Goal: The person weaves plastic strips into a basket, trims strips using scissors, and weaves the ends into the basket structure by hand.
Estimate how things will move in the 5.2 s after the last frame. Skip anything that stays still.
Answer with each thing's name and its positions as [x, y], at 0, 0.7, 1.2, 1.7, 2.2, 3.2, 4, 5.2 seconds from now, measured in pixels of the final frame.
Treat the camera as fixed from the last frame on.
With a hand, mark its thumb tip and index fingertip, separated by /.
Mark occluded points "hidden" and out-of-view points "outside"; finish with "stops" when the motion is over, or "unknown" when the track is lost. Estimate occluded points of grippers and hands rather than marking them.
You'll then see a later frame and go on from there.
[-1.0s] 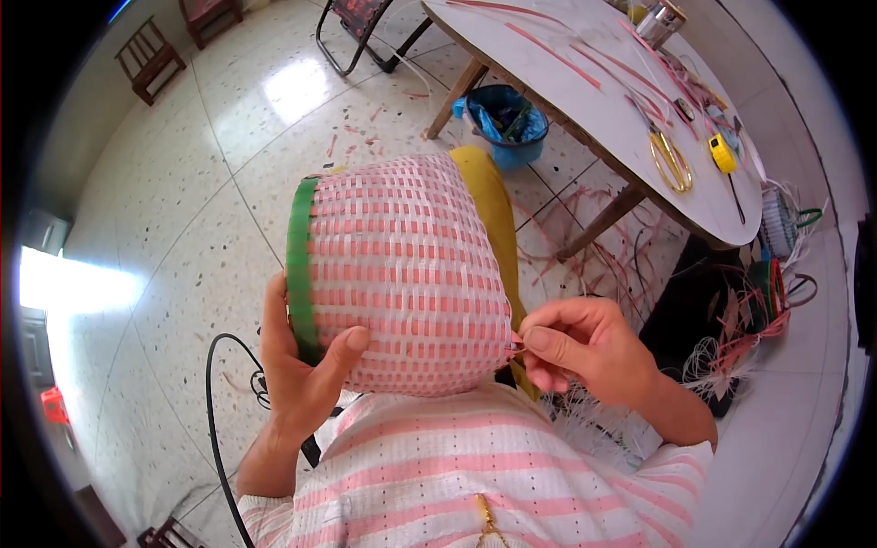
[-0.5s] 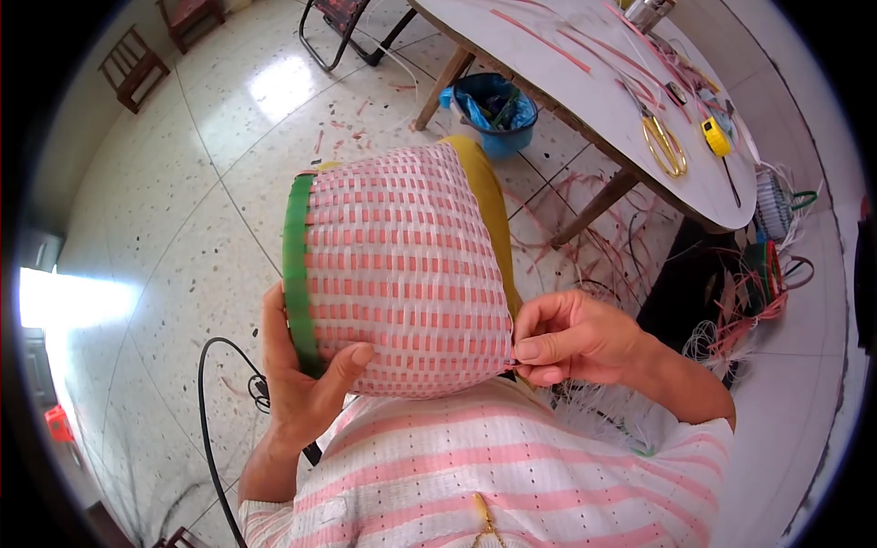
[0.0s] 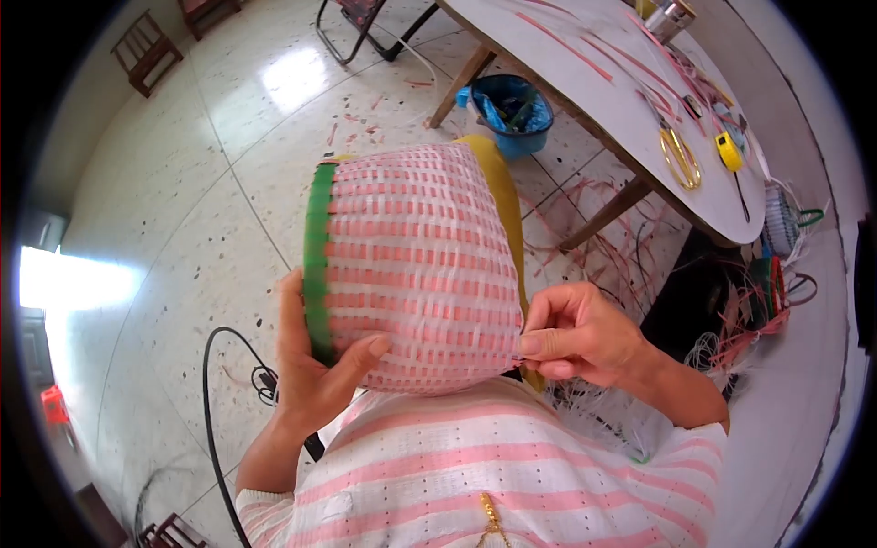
pink and white woven basket with green rim: [414, 269] [395, 286] [397, 281] [402, 277] [396, 274] [389, 265] [401, 259] [406, 260]
left hand: [383, 338]/[332, 267] [392, 335]/[309, 256] [392, 330]/[326, 259] [403, 336]/[328, 263] [399, 332]/[321, 249] [414, 348]/[436, 289] [440, 339]/[459, 306] [429, 317]/[445, 294]
right hand: [526, 344]/[536, 341] [536, 353]/[536, 345] [526, 357]/[527, 353] [530, 353]/[533, 346] [532, 354]/[535, 339] [504, 322]/[473, 311] [499, 307]/[502, 300] [492, 314]/[497, 305]

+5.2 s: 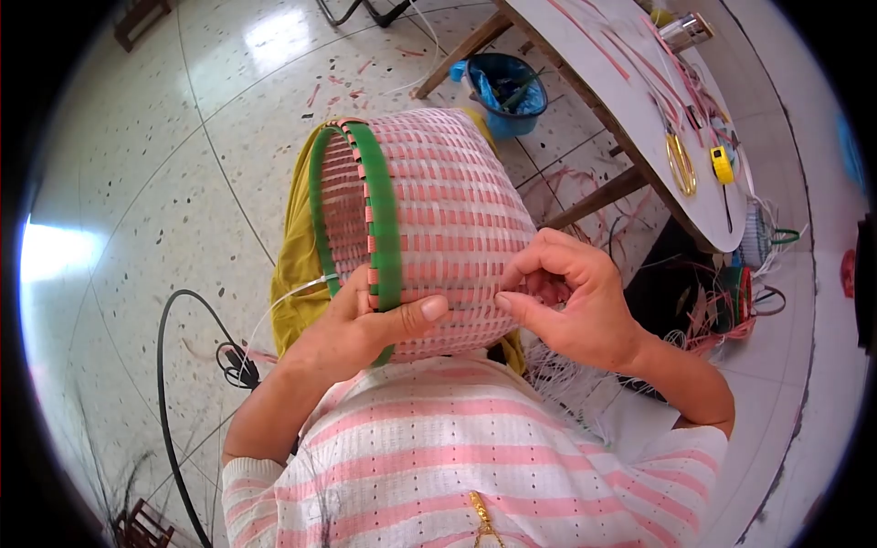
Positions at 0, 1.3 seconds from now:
left hand: [448, 300]/[458, 274] [433, 294]/[428, 266]

